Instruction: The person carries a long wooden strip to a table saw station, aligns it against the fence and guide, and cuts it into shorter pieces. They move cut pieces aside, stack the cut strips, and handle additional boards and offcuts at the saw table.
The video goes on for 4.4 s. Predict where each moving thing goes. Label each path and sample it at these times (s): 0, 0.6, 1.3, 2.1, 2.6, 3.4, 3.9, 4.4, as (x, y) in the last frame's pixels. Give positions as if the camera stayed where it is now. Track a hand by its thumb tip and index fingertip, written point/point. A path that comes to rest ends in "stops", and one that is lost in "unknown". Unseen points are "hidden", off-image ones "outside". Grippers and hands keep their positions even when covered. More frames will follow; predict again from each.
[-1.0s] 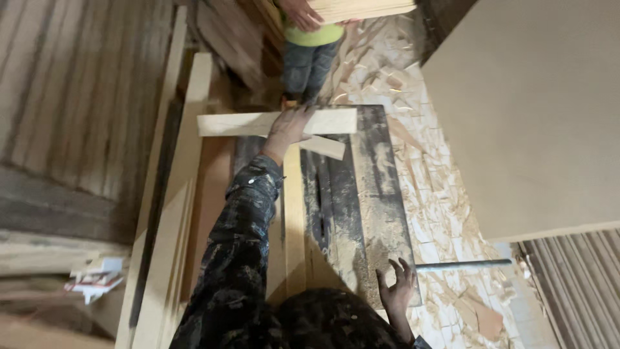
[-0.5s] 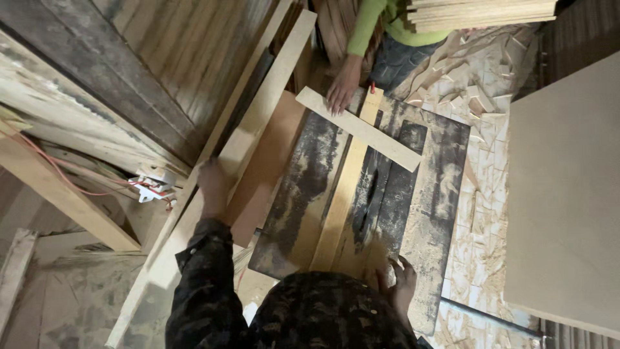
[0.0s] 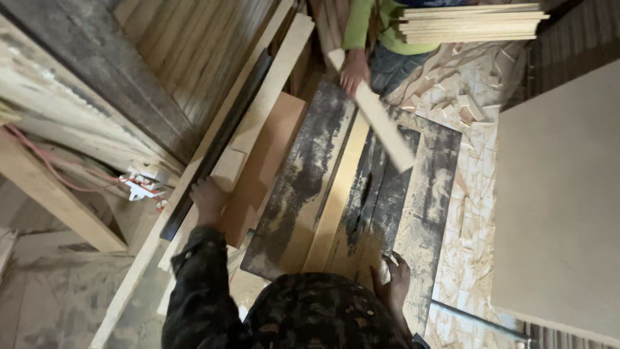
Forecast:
long pale wooden strip: (242, 141) (288, 117) (365, 257) (380, 265) (381, 264) (376, 266) (374, 267) (363, 251)
left hand: (237, 188)/(213, 178) (231, 237)/(203, 204) (310, 254)/(325, 231) (236, 243)/(222, 225) (237, 243)/(224, 227) (303, 260)/(310, 240) (320, 270)/(329, 243) (309, 246)/(319, 221)
right hand: (372, 268)/(384, 255) (362, 271)/(371, 259) (349, 264)/(343, 250) (329, 266)/(328, 243) (327, 262)/(323, 240) (324, 260)/(322, 243) (359, 281)/(367, 262) (385, 274)/(393, 249)

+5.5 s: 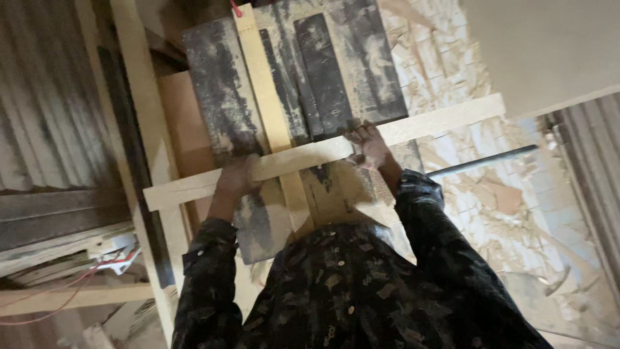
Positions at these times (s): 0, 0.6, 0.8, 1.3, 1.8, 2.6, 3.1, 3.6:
long pale wooden strip: (329, 150) (328, 146) (328, 143) (325, 134) (404, 103) (463, 98) (428, 103) (466, 112)
cut pale wooden strip: hidden hidden hidden hidden (214, 128) (223, 79) stops
short wooden offcut bundle: hidden hidden hidden hidden hidden (193, 95) (373, 128) (386, 155)
left hand: (265, 175)/(259, 160) (261, 179)/(255, 150) (262, 174)/(253, 147) (257, 163)/(251, 140) (254, 126)/(240, 102) (248, 139)/(209, 99) (369, 172)/(350, 133) (366, 182)/(349, 137)
right hand: (346, 162)/(342, 130) (344, 158)/(340, 128) (343, 157)/(337, 126) (340, 149)/(335, 115) (335, 121)/(335, 91) (440, 154)/(448, 101) (422, 158)/(413, 104) (478, 169)/(447, 95)

